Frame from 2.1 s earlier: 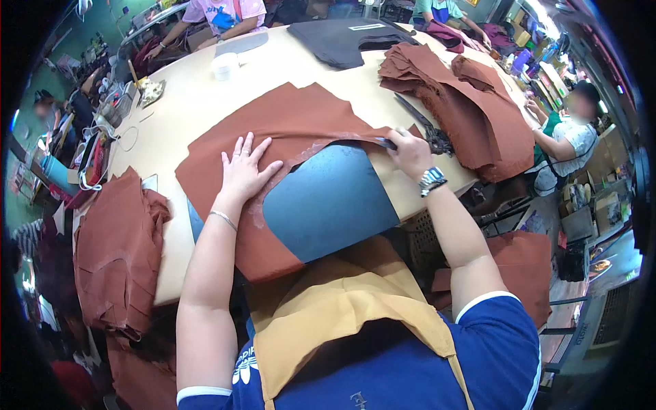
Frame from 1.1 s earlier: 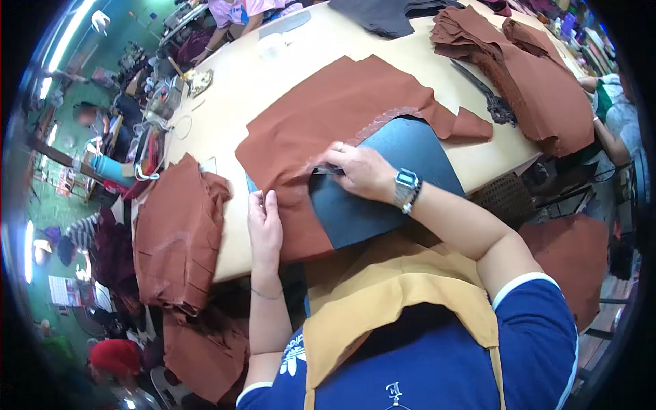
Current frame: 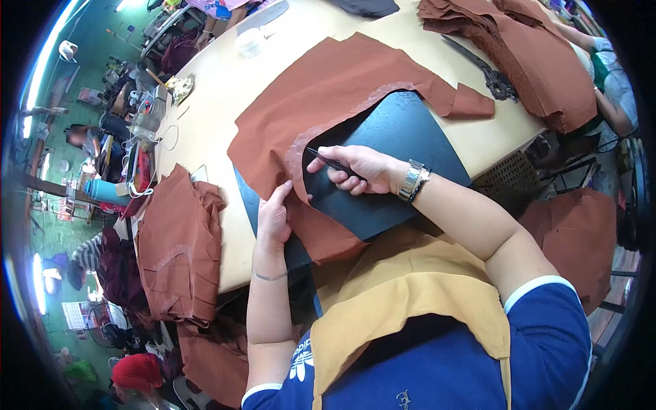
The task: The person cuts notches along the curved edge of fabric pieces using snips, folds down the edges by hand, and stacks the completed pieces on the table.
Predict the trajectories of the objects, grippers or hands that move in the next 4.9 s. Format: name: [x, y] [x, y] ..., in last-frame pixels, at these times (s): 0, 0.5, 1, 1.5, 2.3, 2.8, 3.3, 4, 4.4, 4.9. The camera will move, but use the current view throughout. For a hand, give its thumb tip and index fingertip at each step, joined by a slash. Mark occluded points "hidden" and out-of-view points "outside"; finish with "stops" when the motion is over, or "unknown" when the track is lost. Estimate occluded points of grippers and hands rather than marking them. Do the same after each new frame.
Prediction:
rust-brown fabric piece: [313, 100] [310, 98] [310, 99] [309, 98] [311, 98] [311, 101] [278, 120] [263, 135] stops
small black thread snips: [330, 162] [326, 155] [330, 157] [330, 158] [330, 157] [330, 156] [301, 138] [355, 116] stops
left hand: [286, 180]/[288, 168] [286, 181]/[285, 168] [285, 179]/[289, 171] [286, 180]/[292, 172] [285, 180]/[288, 170] [294, 194]/[285, 178] [270, 165]/[265, 150] [320, 125]/[319, 123] stops
right hand: [321, 149]/[314, 171] [317, 141]/[310, 164] [318, 144]/[313, 164] [320, 144]/[314, 166] [323, 144]/[319, 167] [325, 147]/[331, 168] [296, 144]/[302, 131] [357, 100]/[349, 117] stops

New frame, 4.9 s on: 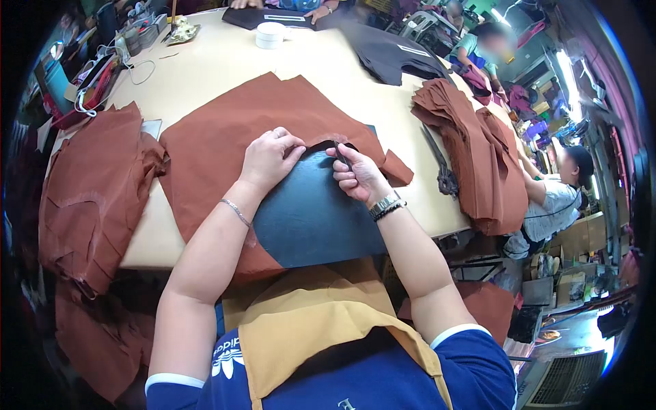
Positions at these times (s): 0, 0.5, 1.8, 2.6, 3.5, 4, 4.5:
rust-brown fabric piece: [242, 129] [242, 130] [260, 160] [277, 223] [295, 229] [292, 221] [294, 220]
small black thread snips: [341, 156] [339, 156] [430, 178] stops
left hand: [301, 147]/[300, 145] [301, 147]/[299, 146] [266, 187]/[250, 137] [331, 202]/[322, 175] [351, 211]/[333, 189] [328, 189]/[331, 186] [313, 186]/[326, 189]
right hand: [341, 144]/[329, 153] [339, 145]/[327, 154] [366, 189]/[364, 176] [405, 179]/[398, 168] [419, 137]/[416, 117] [363, 193]/[358, 190] [362, 205]/[352, 193]

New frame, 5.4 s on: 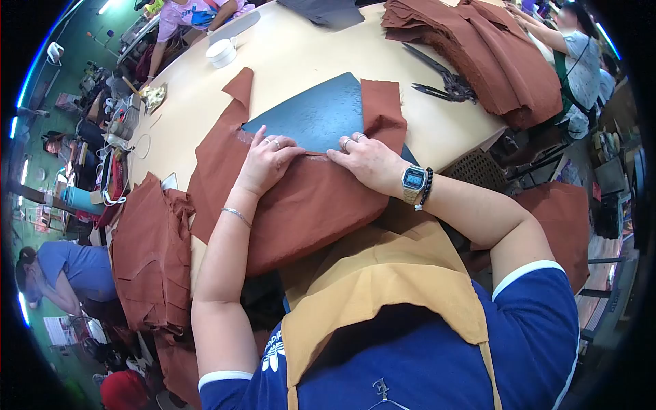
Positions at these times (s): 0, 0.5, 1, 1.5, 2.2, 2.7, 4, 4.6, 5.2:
rust-brown fabric piece: [292, 200] [289, 197] [291, 199] [291, 199] [294, 187] [313, 197] [326, 199] [324, 211] [324, 227]
right hand: [351, 162]/[333, 151] [340, 156]/[322, 149] [353, 172]/[352, 160] [354, 174]/[352, 161] [352, 142]/[345, 118] [329, 149]/[313, 132] [307, 181]/[291, 149] [292, 205]/[279, 176] [282, 229]/[272, 195]

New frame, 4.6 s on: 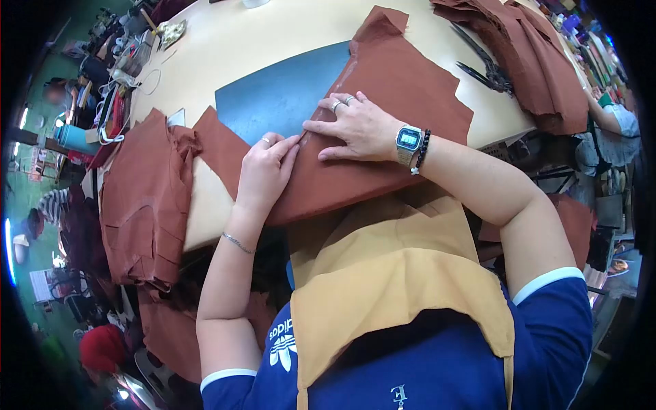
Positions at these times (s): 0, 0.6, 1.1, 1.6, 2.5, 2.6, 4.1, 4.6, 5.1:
rust-brown fabric piece: [348, 169] [345, 186] [344, 191] [342, 192] [273, 209] [246, 230] [175, 334] stops
rust-brown fabric piece: [146, 187] [146, 187] [146, 187] [146, 187] [146, 187] [146, 187] [145, 171] [283, 103] [296, 106]
small black thread snips: [475, 74] [475, 74] [475, 74] [475, 74] [475, 74] [475, 74] [475, 74] [475, 74] [462, 67]
left hand: [295, 146]/[296, 137] [277, 156]/[284, 151] [255, 163]/[268, 157] [245, 162]/[254, 159] [163, 254]/[167, 239] [133, 283]/[140, 264] [109, 183]/[112, 181] [375, 141]/[369, 112] [211, 201]/[181, 199]
right hand: [322, 154]/[311, 120] [308, 180]/[300, 140] [304, 189]/[292, 146] [295, 192]/[275, 152] [289, 185]/[274, 150] [301, 150]/[290, 122] [340, 114]/[338, 103] [400, 82]/[394, 65] [463, 70]/[461, 65]

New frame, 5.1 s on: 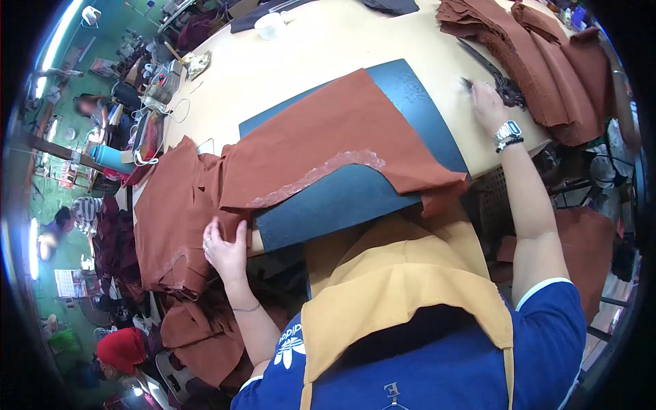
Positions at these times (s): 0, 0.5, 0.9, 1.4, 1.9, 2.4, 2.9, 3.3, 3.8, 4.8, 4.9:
rust-brown fabric piece: [318, 133] [320, 107] [358, 92] [366, 87] [369, 98] [366, 95] [361, 85] [365, 94] stops
small black thread snips: [469, 86] [404, 83] [353, 154] [348, 167] [346, 175] [352, 139] [336, 129] [352, 143] [333, 158] [340, 161] [341, 160]
left hand: [237, 223]/[210, 220] [236, 178]/[236, 171] [306, 178]/[300, 161] [300, 154]/[336, 149] [301, 157]/[335, 158] [299, 159]/[318, 154] [254, 153]/[329, 140] [295, 159]/[314, 146] [293, 164]/[314, 150] [296, 157]/[302, 150] [297, 158]/[302, 151]
right hand: [471, 89]/[469, 83] [399, 92]/[403, 76] [338, 168]/[343, 165] [327, 182]/[319, 165] [334, 186]/[328, 168] [329, 145]/[329, 149] [322, 129]/[316, 132] [335, 144]/[329, 137] [319, 165]/[315, 160] [338, 144]/[328, 166] [338, 143]/[328, 164]

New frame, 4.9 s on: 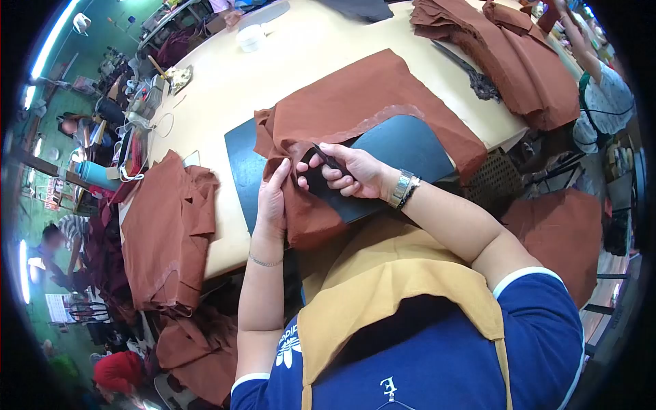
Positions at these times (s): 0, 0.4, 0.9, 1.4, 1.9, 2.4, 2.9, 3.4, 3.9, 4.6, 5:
rust-brown fabric piece: [346, 101] [344, 102] [344, 102] [345, 102] [347, 101] [346, 102] [294, 110] [285, 112] stops
small black thread snips: [328, 159] [327, 161] [329, 162] [329, 162] [328, 164] [342, 167] [312, 116] [371, 126] [357, 119] [357, 121] [353, 122]
left hand: [285, 161]/[289, 154] [283, 160]/[287, 154] [282, 160]/[286, 153] [282, 159]/[289, 157] [283, 160]/[287, 155] [282, 169]/[287, 161] [260, 161]/[256, 140] [319, 125]/[318, 124] stops
right hand: [325, 144]/[316, 165] [324, 150]/[318, 168] [325, 150]/[320, 170] [325, 150]/[321, 168] [322, 149]/[318, 168] [333, 152]/[331, 172] [307, 121]/[314, 108] [367, 110]/[358, 129] [352, 106]/[344, 122] stops

